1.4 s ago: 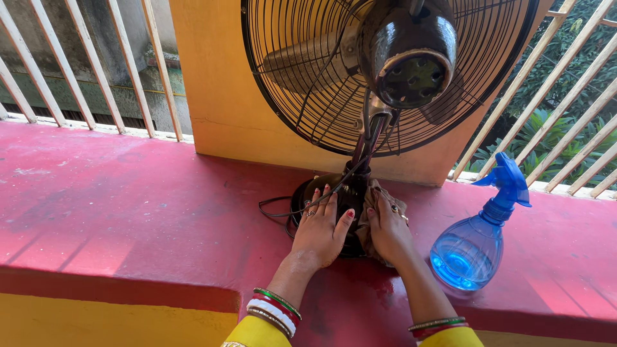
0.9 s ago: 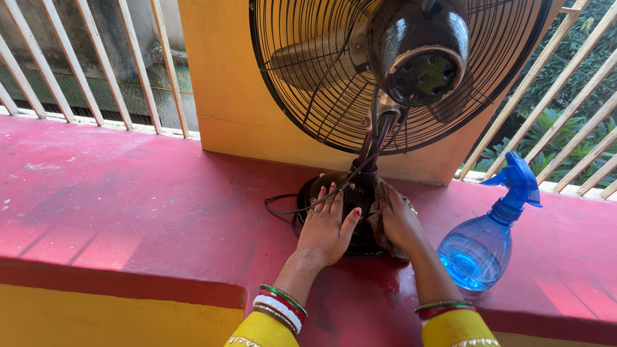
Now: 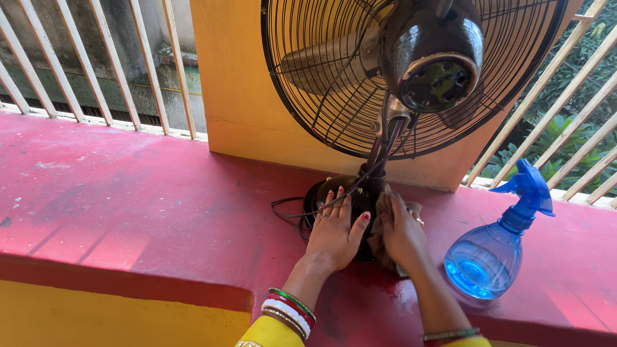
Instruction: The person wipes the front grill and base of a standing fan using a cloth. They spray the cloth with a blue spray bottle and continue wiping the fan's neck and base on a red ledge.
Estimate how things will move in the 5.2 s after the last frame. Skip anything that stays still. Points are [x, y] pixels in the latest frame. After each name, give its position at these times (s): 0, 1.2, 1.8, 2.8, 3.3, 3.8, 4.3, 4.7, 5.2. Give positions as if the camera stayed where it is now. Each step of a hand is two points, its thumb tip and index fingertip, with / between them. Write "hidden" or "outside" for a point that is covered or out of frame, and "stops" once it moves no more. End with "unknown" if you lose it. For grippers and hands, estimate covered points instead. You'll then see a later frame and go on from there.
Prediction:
brown cloth: [390, 231] [386, 230] [372, 224] [354, 196] [354, 196] [357, 204] [381, 214] [383, 170] [387, 169]
left hand: [366, 214]/[344, 194] [358, 208]/[343, 191] [346, 205]/[330, 191] [331, 197]/[315, 182] [333, 199]/[318, 184] [345, 205]/[327, 189] [372, 214]/[352, 191] [380, 195]/[353, 166] [396, 190]/[365, 156]
right hand: [384, 216]/[391, 195] [366, 236]/[357, 207] [336, 240]/[337, 215] [320, 198]/[323, 187] [317, 204]/[318, 186] [340, 230]/[338, 208] [377, 213]/[382, 199] [367, 191]/[375, 174] [380, 181]/[388, 169]

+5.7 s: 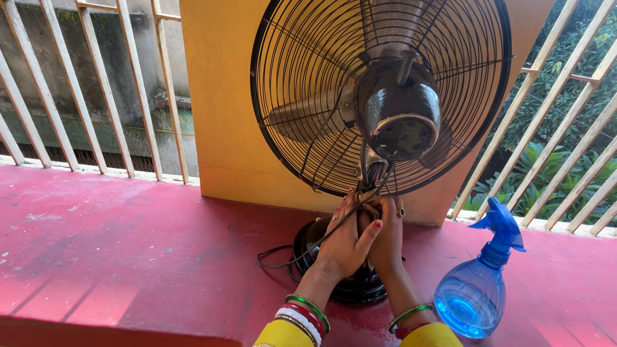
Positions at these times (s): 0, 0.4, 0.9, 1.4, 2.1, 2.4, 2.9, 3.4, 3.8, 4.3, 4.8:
brown cloth: [371, 204] [372, 205] [364, 207] [362, 251] [370, 256] [374, 250] [372, 250] [371, 260] [362, 252] [369, 260] [370, 259]
left hand: [380, 223]/[350, 189] [382, 223]/[352, 189] [370, 227]/[343, 199] [365, 250]/[338, 222] [364, 259]/[334, 231] [364, 260]/[334, 232] [365, 259]/[335, 229] [360, 255]/[331, 229] [354, 252]/[326, 228] [370, 270]/[337, 234] [370, 271]/[338, 236]
right hand: [364, 212]/[373, 202] [356, 218]/[375, 201] [347, 231]/[357, 211] [340, 281]/[342, 252] [363, 266]/[365, 249] [375, 234]/[385, 222] [373, 234]/[379, 227] [338, 271]/[344, 238] [345, 269]/[336, 245] [368, 259]/[366, 237] [368, 254]/[374, 231]

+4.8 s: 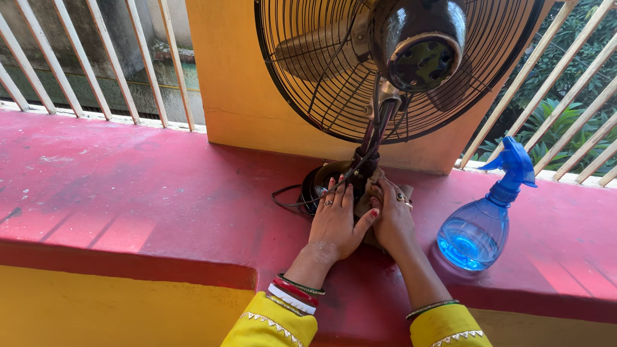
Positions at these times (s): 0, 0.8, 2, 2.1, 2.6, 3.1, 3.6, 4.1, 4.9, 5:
brown cloth: [376, 204] [381, 211] [382, 200] [381, 204] [379, 208] [367, 200] [361, 197] [355, 191] stops
left hand: [376, 212]/[345, 183] [374, 211]/[345, 183] [371, 204]/[343, 180] [368, 202]/[342, 179] [358, 193]/[335, 174] [350, 190]/[331, 174] [346, 188]/[329, 170] [343, 186]/[324, 168] [348, 190]/[325, 170] [348, 191]/[326, 172]
right hand: [374, 199]/[381, 178] [380, 208]/[384, 182] [387, 182]/[388, 172] [384, 189]/[389, 175] [360, 217]/[356, 192] [341, 226]/[336, 203] [319, 213]/[316, 183] [317, 204]/[315, 175] [317, 203]/[315, 172] [319, 208]/[318, 176]

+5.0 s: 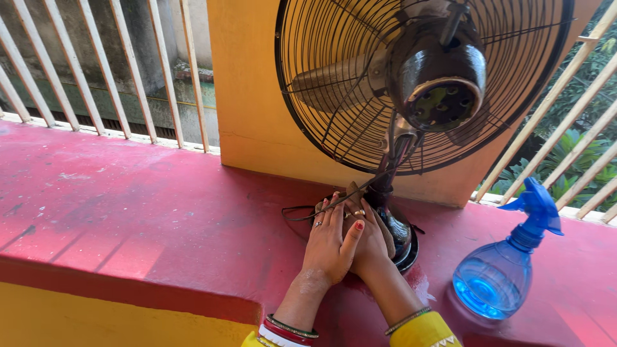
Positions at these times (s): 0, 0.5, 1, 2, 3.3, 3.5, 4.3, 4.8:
brown cloth: [368, 220] [374, 220] [387, 238] [392, 238] [393, 237] [386, 246] [372, 222] [366, 216]
left hand: [360, 223]/[337, 200] [375, 232]/[351, 206] [380, 235]/[357, 210] [386, 234]/[360, 210] [377, 229]/[357, 207] [369, 224]/[350, 203] [356, 217]/[336, 196] [353, 214]/[333, 193]
right hand: [329, 237]/[329, 203] [347, 254]/[348, 215] [374, 250]/[369, 224] [393, 228]/[399, 208] [389, 227]/[397, 210] [383, 247]/[386, 220] [328, 232]/[328, 204] [325, 224]/[323, 194]

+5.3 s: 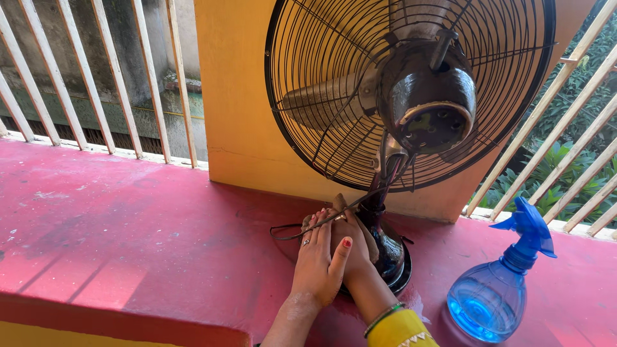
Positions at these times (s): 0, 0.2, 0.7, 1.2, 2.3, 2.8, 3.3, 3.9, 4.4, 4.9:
brown cloth: [359, 232] [363, 238] [369, 251] [384, 262] [373, 237] [372, 226] [372, 245] [393, 265] [426, 283] [486, 302]
left hand: [350, 240]/[326, 212] [354, 241]/[332, 217] [363, 246]/[342, 221] [367, 248]/[343, 225] [369, 250]/[344, 226] [369, 251]/[345, 227] [379, 264]/[346, 231] [407, 293]/[372, 247] [436, 320]/[396, 267] outside/[460, 285]
right hand: [317, 241]/[315, 207] [324, 255]/[323, 219] [356, 267]/[349, 237] [387, 248]/[391, 226] [386, 221]/[393, 201] [362, 247]/[366, 219] [353, 265]/[352, 237] [379, 276]/[379, 241] [403, 306]/[403, 267] [461, 333]/[465, 290]

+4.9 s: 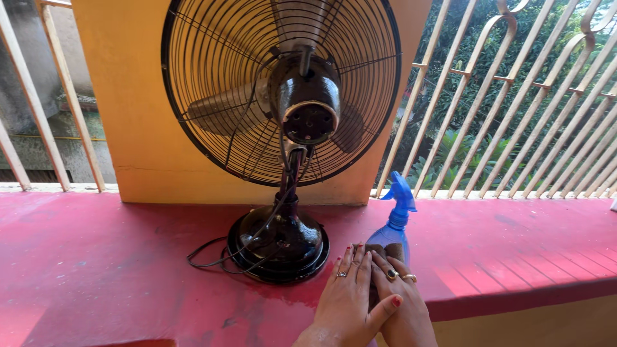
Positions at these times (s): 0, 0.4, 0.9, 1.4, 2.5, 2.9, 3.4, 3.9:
brown cloth: [382, 260] [376, 272] [358, 282] [372, 307] [359, 299] [353, 294] [347, 276] [366, 261]
blue spray bottle: [391, 237] [391, 237] [391, 237] [391, 237] [414, 246] [442, 307] outside outside
left hand: [398, 300]/[362, 251] [379, 293]/[346, 257] [364, 302]/[330, 271] [387, 273]/[352, 243] outside/[369, 285] outside/[371, 287] [385, 320]/[376, 269] [369, 268]/[376, 253]
right hand: [367, 290]/[367, 254] [351, 302]/[352, 271] [337, 306]/[337, 277] [397, 236]/[410, 230] [410, 219]/[421, 211] [426, 271]/[435, 261] [424, 326]/[433, 316] [413, 322]/[421, 316]

